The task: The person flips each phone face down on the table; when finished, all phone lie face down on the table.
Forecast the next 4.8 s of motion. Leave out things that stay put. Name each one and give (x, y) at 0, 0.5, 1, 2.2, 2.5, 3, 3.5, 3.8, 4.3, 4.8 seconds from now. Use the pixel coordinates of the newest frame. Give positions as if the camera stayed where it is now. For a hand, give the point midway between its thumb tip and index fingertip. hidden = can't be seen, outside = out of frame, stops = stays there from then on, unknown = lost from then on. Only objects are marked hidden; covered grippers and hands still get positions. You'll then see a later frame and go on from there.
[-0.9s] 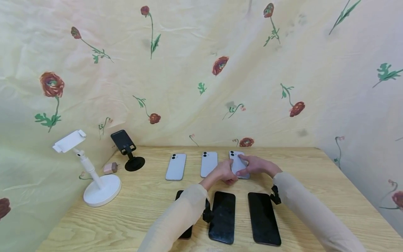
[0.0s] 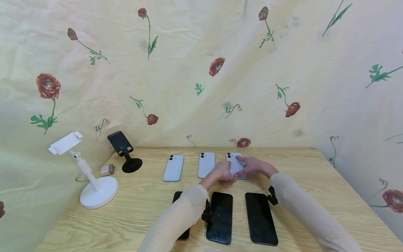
pink phone: (182, 216) (182, 216) (182, 216) (179, 214) (179, 215) (179, 215) (179, 214) (179, 213) (178, 211) (177, 210)
left hand: (240, 170) (237, 181) (191, 201) (184, 222) (184, 223) (183, 224) (183, 224) (183, 223) (182, 222) (180, 222)
right hand: (242, 166) (242, 167) (231, 167) (194, 205) (194, 206) (194, 206) (193, 205) (192, 203) (191, 201) (188, 199)

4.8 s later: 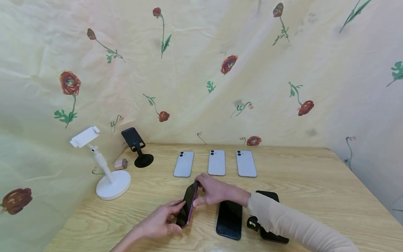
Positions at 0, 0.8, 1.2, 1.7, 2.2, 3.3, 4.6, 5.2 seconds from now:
pink phone: (188, 204) (182, 202) (180, 202) (178, 203) (176, 204) (172, 205) stops
left hand: (192, 215) (186, 208) (185, 208) (182, 205) (178, 205) (171, 209) (170, 215) (176, 206)
right hand: (200, 194) (192, 192) (188, 191) (185, 193) (185, 196) (184, 200) (184, 203) (206, 196)

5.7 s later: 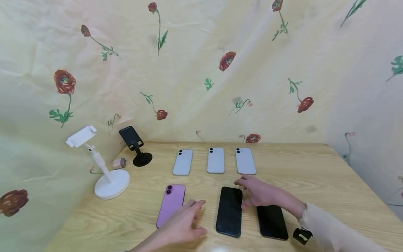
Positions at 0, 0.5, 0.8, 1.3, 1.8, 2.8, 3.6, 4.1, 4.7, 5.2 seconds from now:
blue phone: (229, 211) (229, 211) (229, 211) (230, 211) (229, 212) (228, 210) (224, 205) (223, 203) (221, 203) (219, 204)
left hand: (213, 216) (227, 218) (230, 217) (237, 218) (236, 220) (235, 221) (231, 212) (228, 211) (227, 209) (225, 209)
right hand: (242, 196) (244, 201) (244, 202) (243, 203) (242, 202) (241, 200) (233, 192) (231, 191) (228, 189) (225, 194)

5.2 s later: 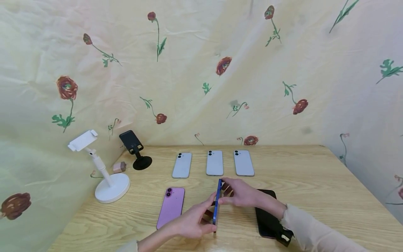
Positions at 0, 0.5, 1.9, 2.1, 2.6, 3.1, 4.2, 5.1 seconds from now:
blue phone: (217, 204) (216, 204) (213, 206) (212, 206) (211, 207) (210, 207) stops
left hand: (224, 209) (222, 208) (216, 208) (216, 208) (214, 209) (212, 210) (209, 216) (208, 216)
right hand: (224, 194) (222, 197) (221, 199) (221, 199) (222, 203) stops

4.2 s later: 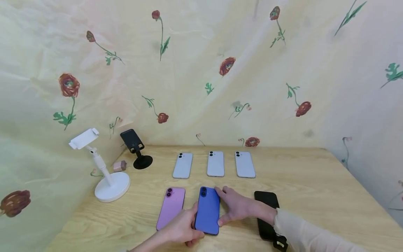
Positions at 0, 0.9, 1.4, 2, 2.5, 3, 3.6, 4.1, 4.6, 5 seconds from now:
left hand: (210, 217) (208, 218) (208, 220) (209, 220) (221, 218) (246, 222) (259, 222) (268, 220) (276, 223) (279, 223)
right hand: (221, 206) (221, 204) (221, 205) (222, 205) (231, 200) (260, 192) (286, 198) (286, 201) (284, 204) (283, 204)

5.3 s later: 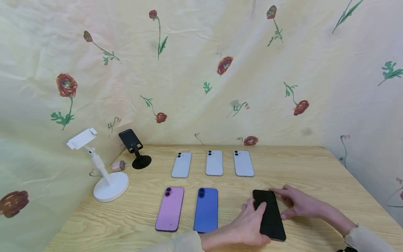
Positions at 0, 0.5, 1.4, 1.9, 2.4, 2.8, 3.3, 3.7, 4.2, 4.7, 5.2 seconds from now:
pink-edged phone with black screen: (269, 215) (269, 215) (269, 216) (269, 217) (269, 217) (269, 216) (270, 215) (270, 215) (269, 213) (265, 210) (261, 208)
right hand: (280, 203) (280, 203) (280, 204) (280, 207) (280, 204) (280, 203) (280, 202) (280, 201) (280, 200) (273, 195) (269, 195)

